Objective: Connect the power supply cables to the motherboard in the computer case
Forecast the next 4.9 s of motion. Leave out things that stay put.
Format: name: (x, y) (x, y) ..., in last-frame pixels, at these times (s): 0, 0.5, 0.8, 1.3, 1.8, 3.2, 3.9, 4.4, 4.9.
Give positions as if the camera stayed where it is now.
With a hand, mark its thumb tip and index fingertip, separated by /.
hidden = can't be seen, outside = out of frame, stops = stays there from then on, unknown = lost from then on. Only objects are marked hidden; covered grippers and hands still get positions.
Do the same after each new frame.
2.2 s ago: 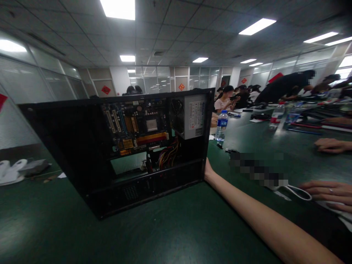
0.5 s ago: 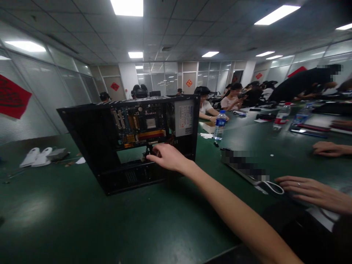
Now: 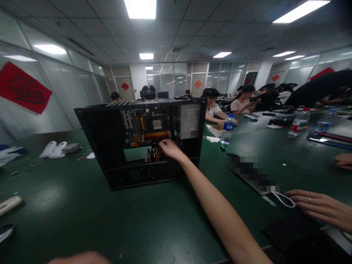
right hand: (160, 144)/(161, 150) (165, 137)/(163, 140) (167, 138)/(162, 139) (162, 140)/(160, 142) (160, 140)/(158, 145) (164, 143)/(163, 142) (164, 146)/(163, 147) stops

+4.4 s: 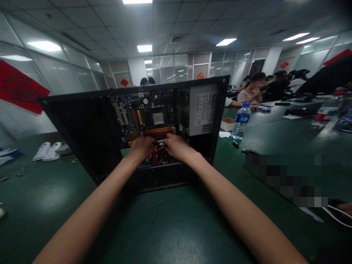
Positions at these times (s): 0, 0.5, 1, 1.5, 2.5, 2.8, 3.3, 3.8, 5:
left hand: (156, 146)/(157, 143) (155, 145)/(155, 143) (155, 145)/(156, 143) (155, 146)/(156, 143) (154, 144)/(155, 147) (155, 143)/(154, 146) (155, 143)/(153, 146) (155, 143)/(153, 146) (157, 148)/(155, 151)

